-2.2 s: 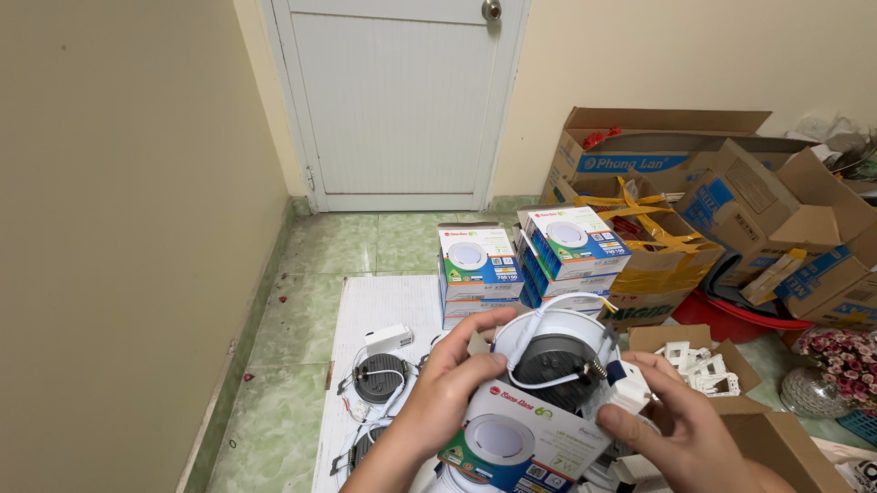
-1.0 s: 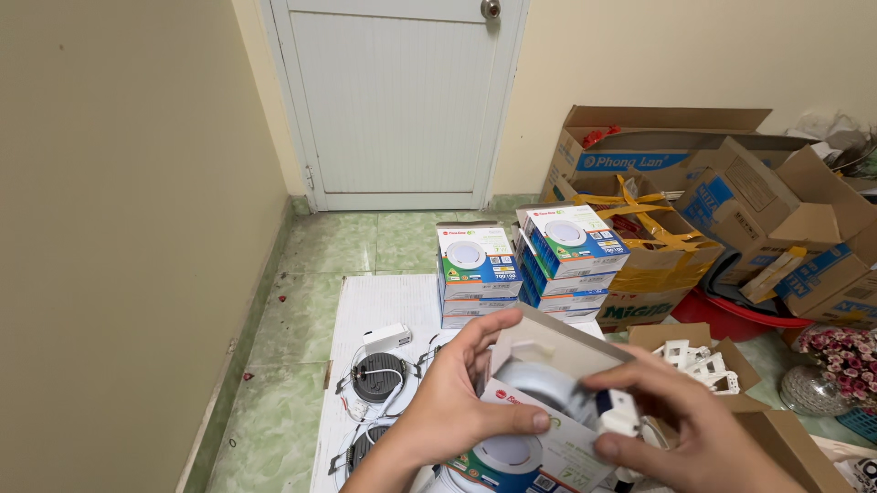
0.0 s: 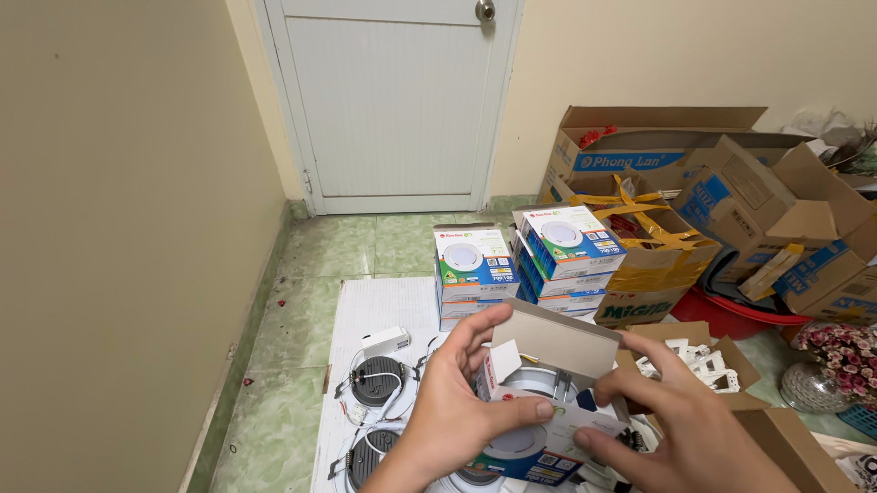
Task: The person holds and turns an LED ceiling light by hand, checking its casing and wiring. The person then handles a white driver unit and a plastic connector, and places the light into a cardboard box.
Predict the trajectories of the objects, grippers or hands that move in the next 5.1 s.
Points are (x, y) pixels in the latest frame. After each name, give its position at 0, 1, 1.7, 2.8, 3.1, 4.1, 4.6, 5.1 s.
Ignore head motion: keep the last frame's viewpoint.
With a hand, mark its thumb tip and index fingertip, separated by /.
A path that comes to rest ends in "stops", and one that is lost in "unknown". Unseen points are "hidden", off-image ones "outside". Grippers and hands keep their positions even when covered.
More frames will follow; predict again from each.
white and blue LED light box: (541, 418) (527, 407) (473, 383) (354, 343) (403, 371) (486, 397) (531, 367) (531, 367)
round LED downlight with white driver: (540, 383) (532, 367) (492, 341) hidden hidden hidden hidden hidden
left hand: (552, 412)/(511, 311) (542, 392)/(501, 304) (496, 363)/(453, 278) (346, 287)/(297, 258) (403, 313)/(367, 281) (464, 356)/(440, 345) (521, 330)/(526, 315) (522, 335)/(524, 315)
right hand: (585, 442)/(598, 406) (558, 431)/(558, 364) (533, 393)/(539, 332) (532, 409)/(517, 409) (532, 413)/(502, 406) (532, 359)/(536, 332) (526, 354)/(527, 318) (534, 361)/(528, 320)

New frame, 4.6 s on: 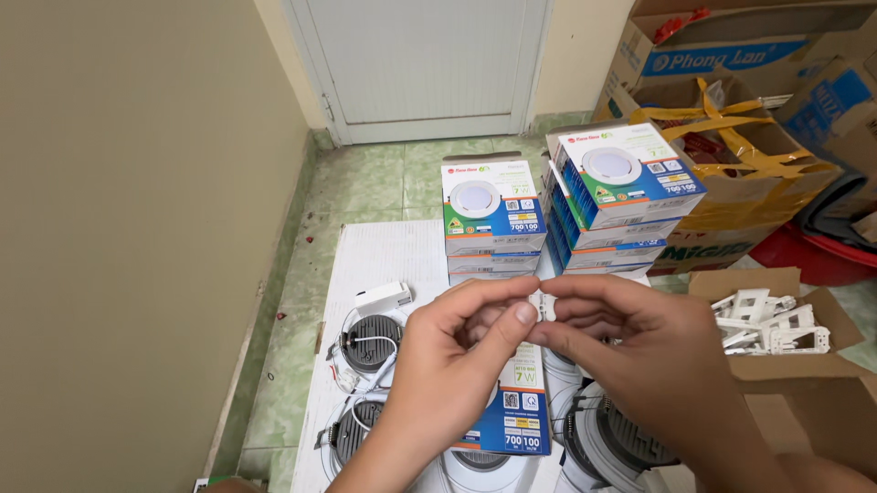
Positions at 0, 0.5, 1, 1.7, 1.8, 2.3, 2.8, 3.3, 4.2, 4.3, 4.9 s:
small white plastic wire connector: (543, 305) (543, 314) (546, 312) (550, 319) (550, 320) (549, 316) (550, 316) (549, 315) (550, 318) stops
left hand: (528, 312)/(539, 287) (527, 320)/(535, 289) (539, 335)/(538, 293) (546, 340)/(542, 302) (546, 342)/(546, 305) (545, 340)/(539, 299) (544, 343)/(539, 296) (544, 338)/(541, 309) (543, 341)/(542, 296) (541, 340)/(542, 294) (543, 343)/(549, 302)
right hand: (536, 338)/(543, 288) (546, 348)/(543, 292) (561, 344)/(552, 300) (568, 333)/(550, 319) (564, 333)/(551, 322) (562, 342)/(550, 307) (565, 336)/(558, 330) (561, 344)/(557, 318) (565, 342)/(557, 319) (563, 344)/(553, 312) (553, 354)/(551, 303)

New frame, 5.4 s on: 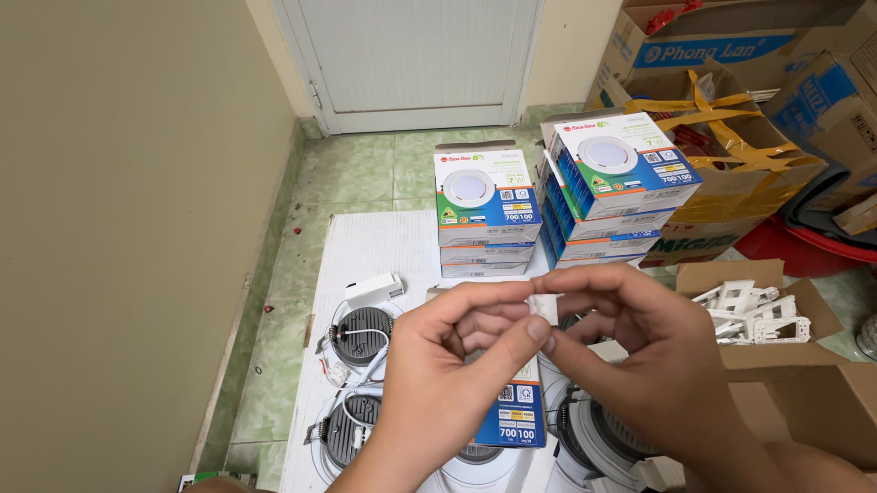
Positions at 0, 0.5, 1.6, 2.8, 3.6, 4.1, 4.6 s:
white and blue LED light box: (514, 407) (514, 407) (514, 407) (514, 407) (479, 377) (480, 354) (519, 317)
small white plastic wire connector: (543, 310) (547, 311) (546, 313) (543, 315) (553, 308) (550, 307) (572, 311)
left hand: (543, 331)/(536, 290) (544, 334)/(536, 294) (541, 332)/(529, 306) (551, 339)/(536, 300) (460, 317)/(430, 309) (448, 333)/(425, 287) (474, 331)/(454, 266)
right hand: (543, 336)/(545, 290) (545, 338)/(557, 300) (541, 342)/(553, 300) (544, 340)/(551, 303) (550, 325)/(546, 302) (549, 331)/(549, 309) (575, 336)/(574, 298)

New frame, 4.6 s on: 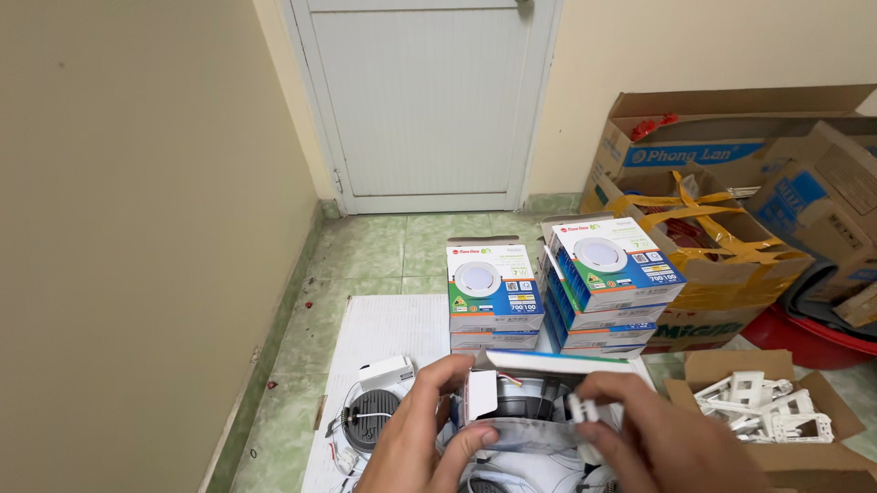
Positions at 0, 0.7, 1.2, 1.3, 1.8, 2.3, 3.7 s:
white and blue LED light box: (532, 418) (550, 439) (541, 437) (541, 436) (539, 449) (531, 426) (386, 331)
round LED downlight with white driver: (525, 401) (545, 405) hidden hidden hidden hidden hidden
left hand: (489, 429)/(470, 363) (509, 440)/(491, 383) (501, 423)/(481, 374) (498, 419)/(467, 364) (494, 414)/(485, 393) (483, 401)/(467, 357) (367, 329)/(352, 338)
right hand: (586, 436)/(584, 397) (593, 418)/(585, 369) (586, 402)/(561, 383) (583, 402)/(557, 382) (574, 421)/(548, 405) (569, 438)/(567, 352) (613, 436)/(597, 370)

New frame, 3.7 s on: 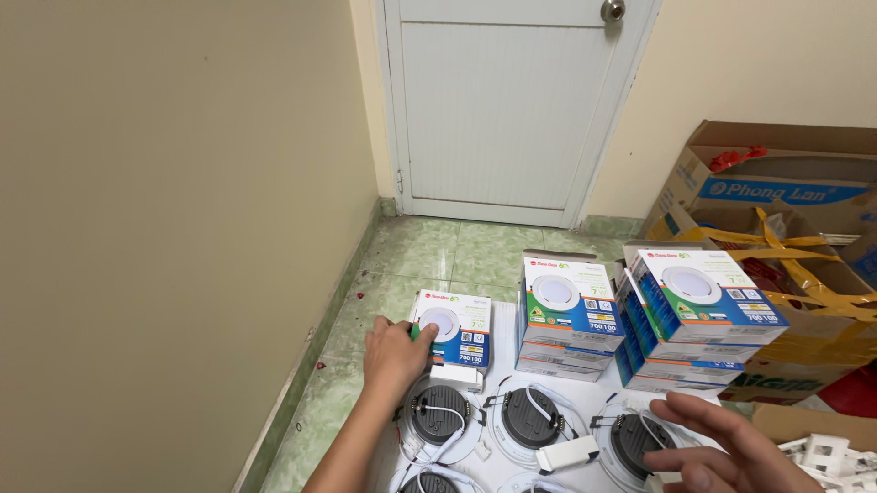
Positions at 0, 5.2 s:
left hand: (434, 324)/(416, 331) (429, 406)/(431, 385)
right hand: (687, 470)/(672, 399) outside

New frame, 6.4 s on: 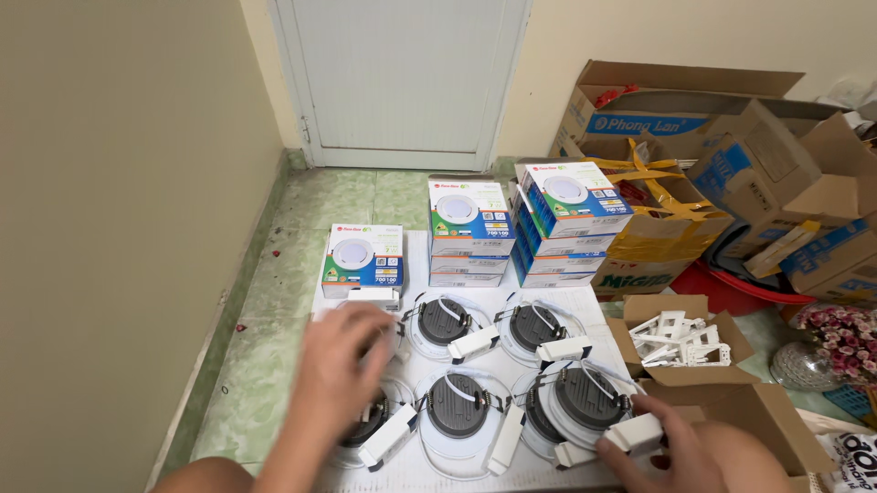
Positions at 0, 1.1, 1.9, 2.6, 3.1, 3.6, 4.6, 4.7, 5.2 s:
round LED downlight with silver rim and driver: (591, 398) (558, 301) (492, 270) (505, 258) (516, 265) (520, 264) (515, 266) (515, 264) (506, 260)
left hand: (386, 340)/(395, 321) (510, 283)/(513, 269) (456, 271)/(447, 278) (463, 266)/(450, 232) (464, 275)/(462, 248) (467, 274)/(466, 244) (464, 274)/(454, 251) (464, 274)/(455, 259) (460, 267)/(456, 274)
right hand: (604, 444)/(635, 400) (634, 327)/(596, 297) (534, 318)/(519, 284) (550, 273)/(550, 246) (562, 280)/(567, 255) (568, 283)/(572, 262) (552, 273)/(548, 242) (558, 271)/(548, 248) (564, 263)/(548, 274)

